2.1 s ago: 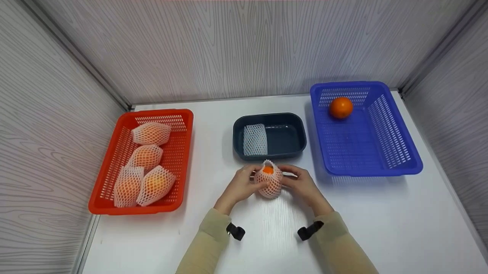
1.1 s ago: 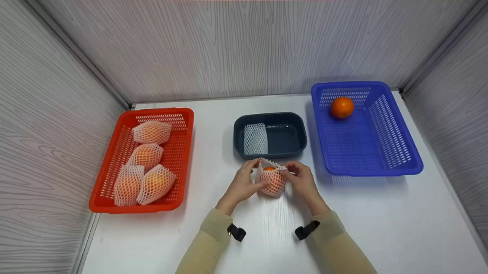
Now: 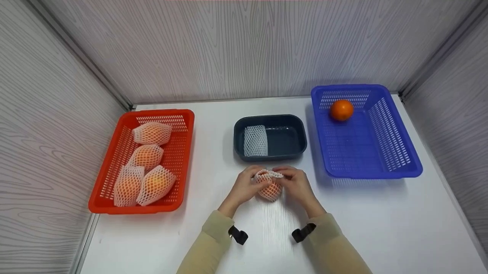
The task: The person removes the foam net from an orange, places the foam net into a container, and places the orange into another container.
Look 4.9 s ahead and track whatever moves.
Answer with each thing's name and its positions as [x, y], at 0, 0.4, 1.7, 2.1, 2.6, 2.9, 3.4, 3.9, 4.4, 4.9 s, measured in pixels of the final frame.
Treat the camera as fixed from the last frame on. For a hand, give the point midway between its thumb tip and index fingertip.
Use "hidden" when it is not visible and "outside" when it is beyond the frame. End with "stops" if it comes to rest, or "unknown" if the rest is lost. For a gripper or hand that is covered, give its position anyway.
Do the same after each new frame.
white foam net: [268, 184] [268, 184] [268, 185] [268, 184] [269, 183] [269, 183] [268, 179] [267, 174] [265, 172] [261, 168]
left hand: [265, 170] [264, 172] [264, 171] [261, 173] [262, 171] [261, 169] [262, 172] [259, 167] [254, 163] [249, 157]

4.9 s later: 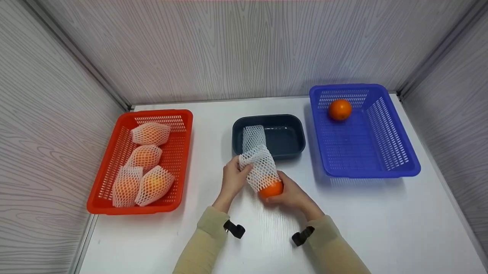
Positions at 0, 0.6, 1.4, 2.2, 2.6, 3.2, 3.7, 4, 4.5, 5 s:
orange: [270, 187] [271, 188] [271, 187] [272, 187] [272, 187] [279, 180] [294, 167] [308, 155] [329, 140] [344, 126]
white foam net: [259, 168] [245, 142] [264, 136] [276, 136] stops
left hand: [247, 157] [229, 134] [251, 127] [261, 135] [260, 136] [254, 139] [259, 143] [267, 146] [290, 154] [307, 160]
right hand: [265, 181] [266, 184] [265, 184] [266, 184] [267, 182] [273, 174] [288, 161] [303, 149] [325, 131] [340, 118]

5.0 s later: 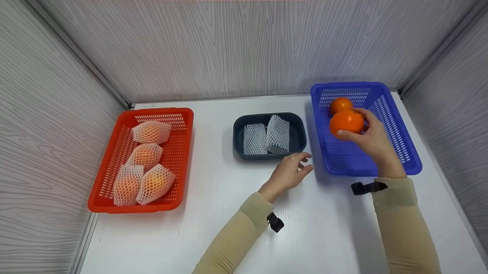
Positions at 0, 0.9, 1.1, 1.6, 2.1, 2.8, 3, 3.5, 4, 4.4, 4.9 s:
orange: [347, 124] [356, 117] [355, 116] [342, 126] [330, 124] [329, 121] [335, 134] stops
left hand: [309, 158] [323, 162] [323, 161] [323, 160] [323, 160] [324, 161] [322, 163] [290, 160] [236, 151] [199, 144] [161, 154]
right hand: [342, 116] [356, 107] [354, 106] [337, 118] [333, 120] [334, 113] [331, 109] [317, 108] [290, 126] [268, 137] [240, 149]

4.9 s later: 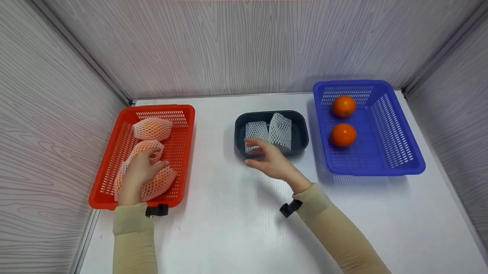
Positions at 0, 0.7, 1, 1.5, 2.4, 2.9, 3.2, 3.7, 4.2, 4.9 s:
orange: [159, 179] [157, 180] [157, 179] [158, 177] [176, 146] [209, 145] [228, 148] [248, 158] [264, 173] [268, 184]
white foam net: [158, 182] [157, 181] [157, 180] [160, 178] [178, 149] [210, 148] [230, 150] [249, 158] [264, 174] [268, 181]
left hand: [162, 151] [162, 165] [163, 166] [164, 166] [182, 136] [212, 136] [228, 137] [248, 149] [264, 163] [268, 168]
right hand: [242, 147] [209, 166] [205, 171] [206, 173] [211, 161] [226, 144] [238, 141] [256, 150] [267, 162] [269, 167]

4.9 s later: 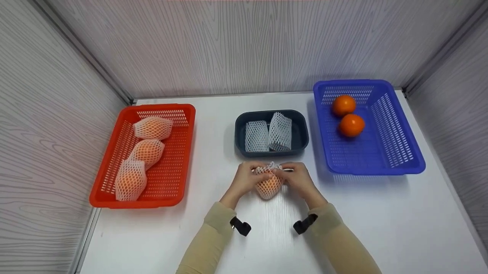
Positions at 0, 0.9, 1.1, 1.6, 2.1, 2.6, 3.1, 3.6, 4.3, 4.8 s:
white foam net: [268, 180] [267, 176] [267, 177] [266, 177] [267, 177] [267, 175] [267, 177] [269, 177] [266, 168] [265, 169]
left hand: [268, 167] [258, 165] [259, 165] [261, 168] [259, 168] [258, 166] [262, 171] [263, 167] [259, 167] [257, 167]
right hand: [269, 167] [269, 166] [268, 169] [269, 165] [268, 171] [270, 166] [269, 167] [271, 172] [272, 164] [270, 179]

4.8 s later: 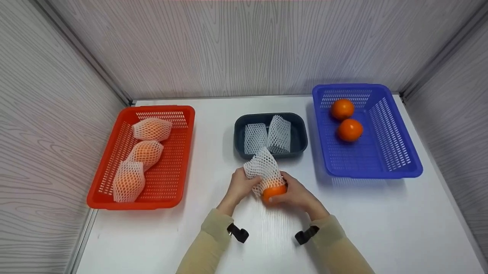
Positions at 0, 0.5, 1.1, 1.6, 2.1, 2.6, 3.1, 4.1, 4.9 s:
orange: [274, 191] [273, 191] [273, 191] [273, 190] [274, 191] [273, 191] [274, 191] [308, 159] [345, 129]
white foam net: [264, 171] [247, 153] [256, 138] [268, 133] [263, 135] [264, 135] [263, 135] [263, 133] [263, 137]
left hand: [256, 169] [242, 151] [244, 130] [256, 118] [254, 128] [270, 137] [269, 137] [272, 134] [302, 151]
right hand: [268, 182] [267, 184] [268, 184] [267, 184] [268, 184] [268, 184] [269, 184] [303, 150] [341, 117]

